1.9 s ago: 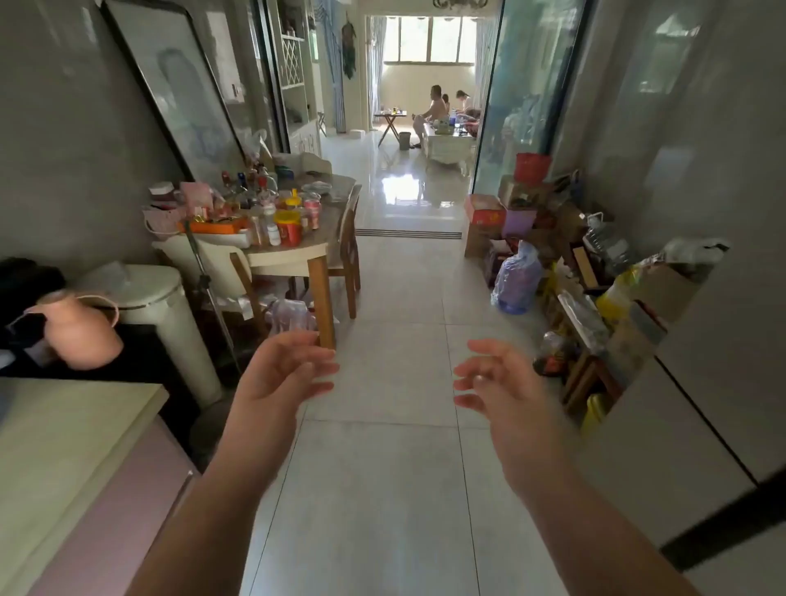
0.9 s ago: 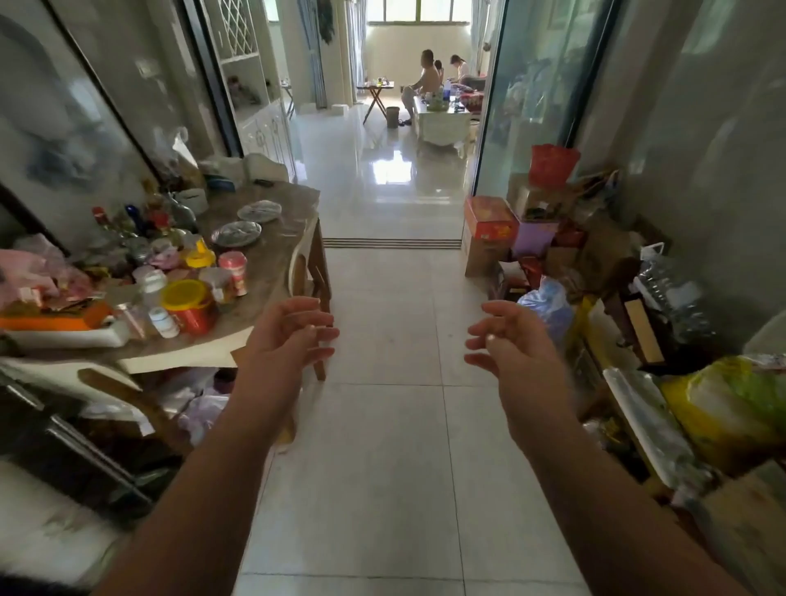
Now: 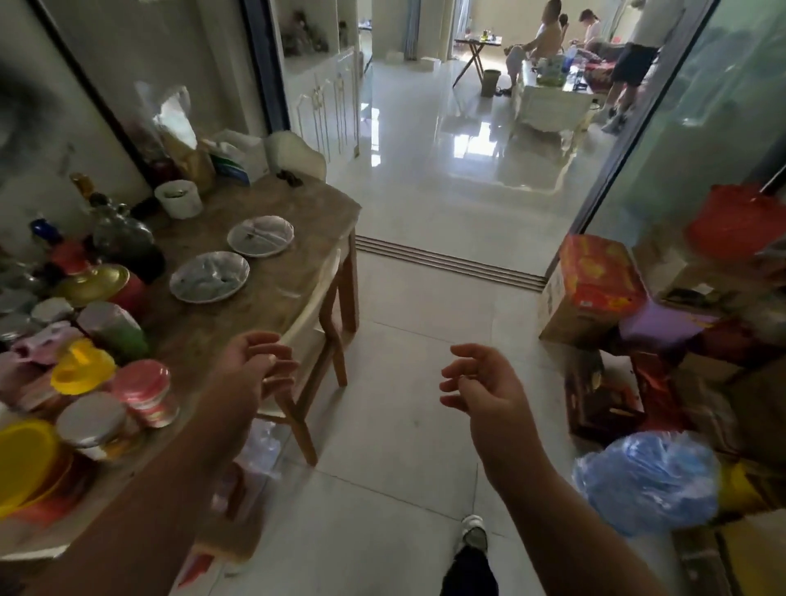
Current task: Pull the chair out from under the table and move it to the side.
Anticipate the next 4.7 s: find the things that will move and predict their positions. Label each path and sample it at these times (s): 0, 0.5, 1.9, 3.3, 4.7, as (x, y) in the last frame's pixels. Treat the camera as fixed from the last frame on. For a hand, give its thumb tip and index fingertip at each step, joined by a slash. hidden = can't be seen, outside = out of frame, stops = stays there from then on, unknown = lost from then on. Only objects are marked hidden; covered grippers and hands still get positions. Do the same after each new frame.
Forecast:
cream chair with wooden legs: (308, 342) (308, 342) (316, 373) (523, 431) (520, 460)
left hand: (263, 358)/(278, 342) (300, 311)/(302, 303) (332, 339)/(327, 344) (620, 412)/(605, 417) (603, 416)/(614, 407)
right hand: (464, 384)/(450, 355) (402, 262)/(384, 250) (357, 285)/(353, 292) (628, 339)/(622, 348) (670, 328)/(655, 317)

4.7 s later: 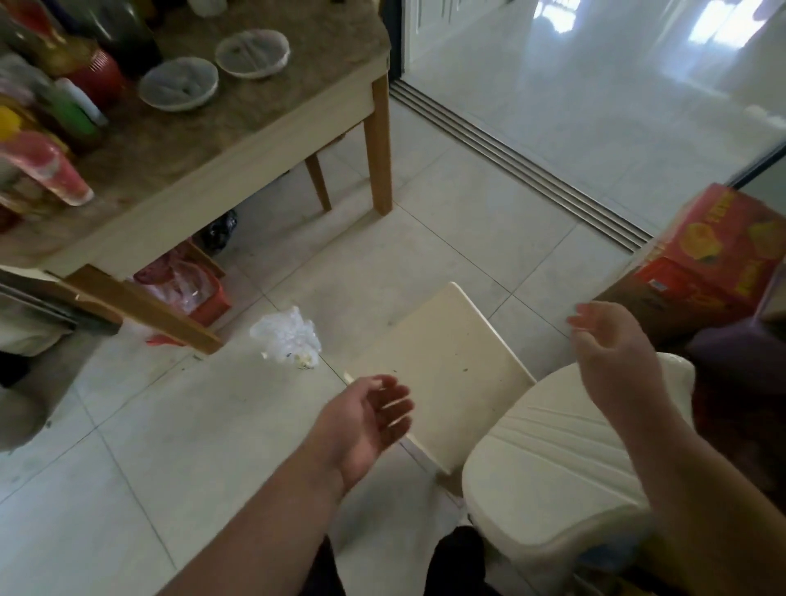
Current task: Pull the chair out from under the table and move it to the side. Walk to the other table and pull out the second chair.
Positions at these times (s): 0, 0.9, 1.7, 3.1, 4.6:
left hand: (386, 390)/(399, 387) outside outside outside outside
right hand: (581, 338)/(576, 313) (196, 180)/(168, 152) outside outside outside

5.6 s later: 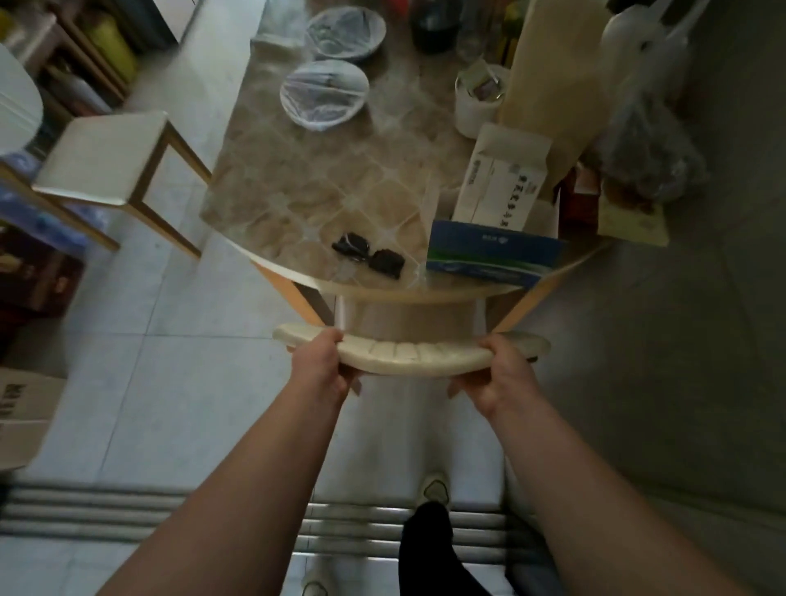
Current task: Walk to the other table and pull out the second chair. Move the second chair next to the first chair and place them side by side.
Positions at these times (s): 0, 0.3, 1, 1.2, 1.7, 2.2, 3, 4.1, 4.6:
cream chair with wooden legs: (411, 344) (369, 425) outside outside outside outside outside outside outside
left hand: (346, 336)/(337, 338) (291, 426)/(288, 428) outside outside outside outside outside outside outside
right hand: (471, 342)/(467, 339) (448, 435)/(448, 434) outside outside outside outside outside outside outside

